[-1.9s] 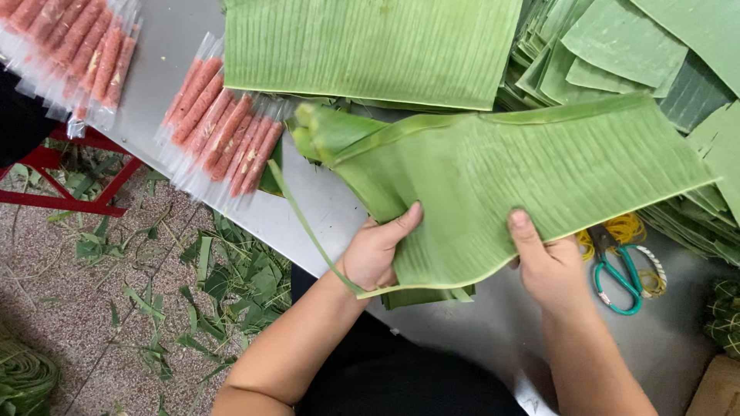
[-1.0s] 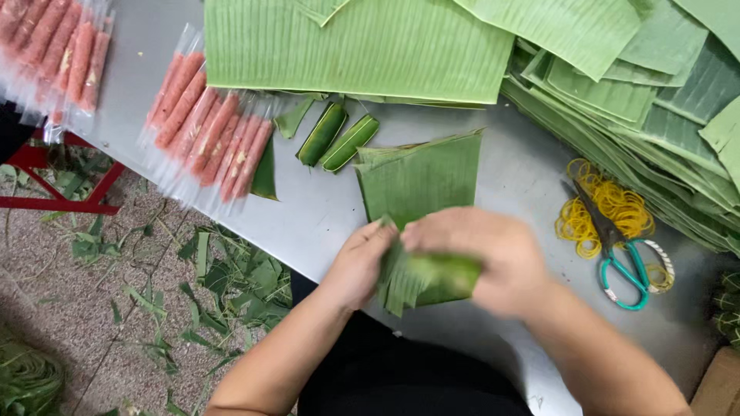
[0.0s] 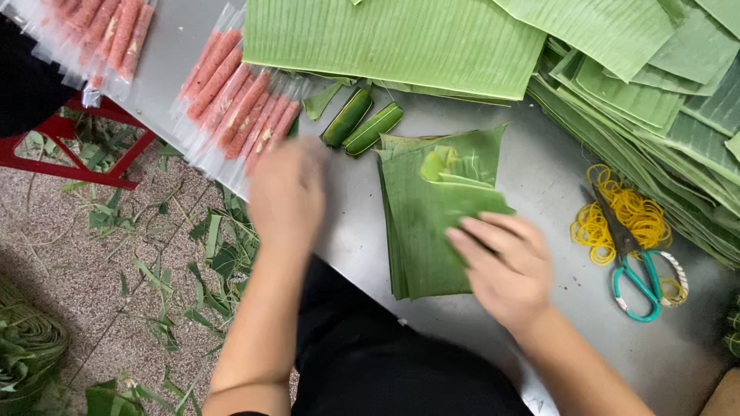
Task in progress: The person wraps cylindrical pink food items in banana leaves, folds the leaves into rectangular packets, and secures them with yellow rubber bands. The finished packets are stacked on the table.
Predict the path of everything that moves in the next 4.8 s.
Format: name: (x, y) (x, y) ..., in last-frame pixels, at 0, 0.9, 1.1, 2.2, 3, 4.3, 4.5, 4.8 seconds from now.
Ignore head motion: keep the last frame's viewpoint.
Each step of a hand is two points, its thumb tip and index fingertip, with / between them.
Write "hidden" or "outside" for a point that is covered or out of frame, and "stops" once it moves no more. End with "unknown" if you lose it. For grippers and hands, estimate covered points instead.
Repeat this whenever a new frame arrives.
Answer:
bunch of torn banana leaf pieces: (457, 214) (437, 220) (437, 220) (437, 220) (436, 201) (435, 227) (435, 228) (442, 227)
pink meat stick in plastic sleeve: hidden (437, 205) (434, 207) (439, 245) hidden hidden hidden hidden
dark green banana leaf wrapper: (439, 208) (439, 208) (439, 208) (439, 208) (439, 208) (461, 198) stops
left hand: (326, 164)/(324, 150) (364, 188)/(361, 165) (332, 136)/(324, 94) (407, 242)/(396, 245) (429, 242)/(434, 220) (422, 298)/(429, 270) (423, 294)/(430, 255) (429, 233)/(426, 227)
right hand: (458, 249)/(448, 231) (464, 241)/(455, 242) (466, 238)/(457, 238) (470, 249)/(476, 268) (453, 240)/(452, 220) (463, 301)/(452, 237) (465, 293)/(454, 238) (459, 241)/(461, 231)

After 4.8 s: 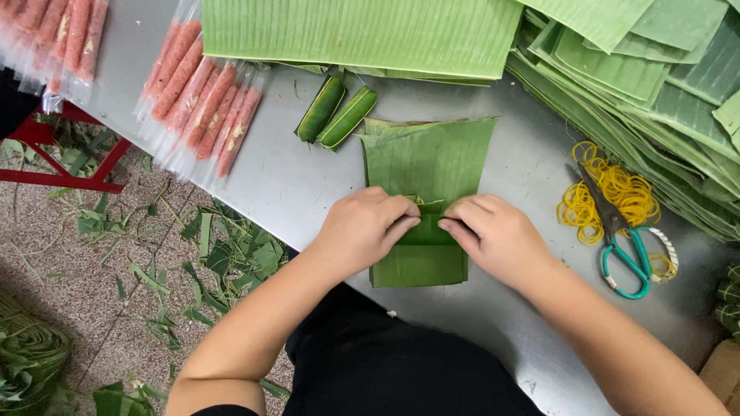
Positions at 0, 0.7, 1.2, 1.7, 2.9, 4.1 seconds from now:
dark green banana leaf wrapper: (428, 191) (431, 189) (430, 186) (429, 178) (423, 218) (427, 267)
left hand: (412, 225)/(408, 218) (421, 238)/(417, 219) (420, 228)/(423, 203) (417, 201)/(420, 174) (415, 254)/(413, 202) (417, 278)/(424, 195)
right hand: (444, 230)/(446, 220) (438, 241)/(441, 215) (436, 227)/(435, 202) (439, 199)/(435, 171) (459, 226)/(461, 207) (429, 301)/(445, 214)

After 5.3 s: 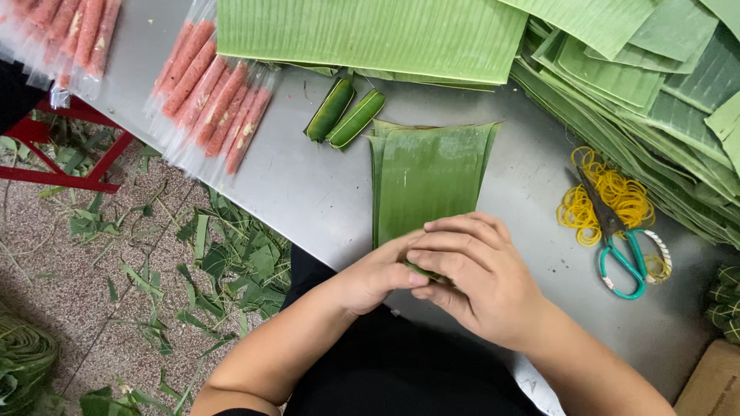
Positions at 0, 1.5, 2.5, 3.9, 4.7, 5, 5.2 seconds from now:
large light green banana leaf piece: (584, 21) (584, 21) (584, 21) (584, 21) (503, 16) (478, 116) (486, 165)
dark green banana leaf wrapper: (428, 268) (462, 282) (422, 239) (415, 268) (345, 142) stops
yellow rubber band: hidden hidden (416, 239) (434, 274) (345, 140) stops
left hand: (424, 277)/(448, 239) (441, 331)/(455, 230) (413, 295)/(430, 184) (398, 324)/(436, 211) (350, 161)/(360, 132) (350, 147)/(390, 124) (404, 187)/(413, 167)
right hand: (414, 293)/(416, 258) (581, 167)/(584, 170) (428, 296)/(442, 295) (462, 225)/(436, 227) (546, 55)/(533, 69) (522, 179)/(509, 180) (505, 205)/(491, 193)

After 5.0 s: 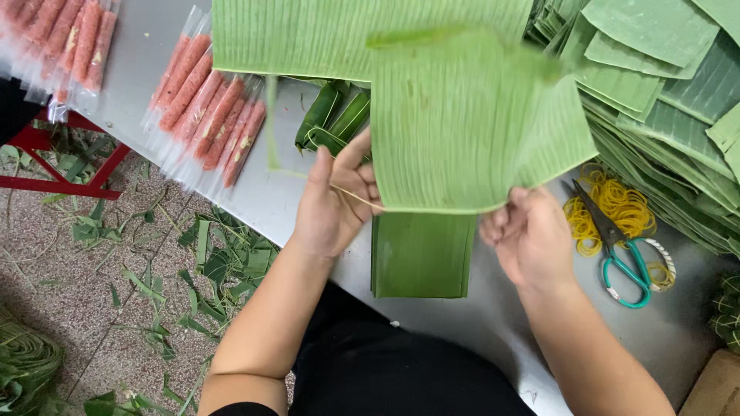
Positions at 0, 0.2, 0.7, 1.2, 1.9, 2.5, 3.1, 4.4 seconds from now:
large light green banana leaf piece: (474, 127) (481, 175) (235, 152) (429, 236) (217, 171) (387, 239) (413, 278) (412, 226)
thin banana leaf edge strip: hidden hidden (415, 266) (318, 203) (472, 240) (249, 379) (275, 345) (302, 370)
left hand: (347, 156)/(387, 133) (401, 195)/(411, 175) (252, 159)/(259, 142) (386, 224)/(393, 207) (227, 175)/(230, 152) (379, 256)/(393, 224) (402, 241)/(429, 234) (233, 369)/(223, 353)
right hand: (519, 187)/(507, 188) (503, 213)/(489, 200) (560, 258)/(540, 290) (482, 234)/(455, 247) (580, 209)/(561, 222) (405, 256)/(447, 183) (420, 333)/(415, 292) (416, 261)/(395, 242)

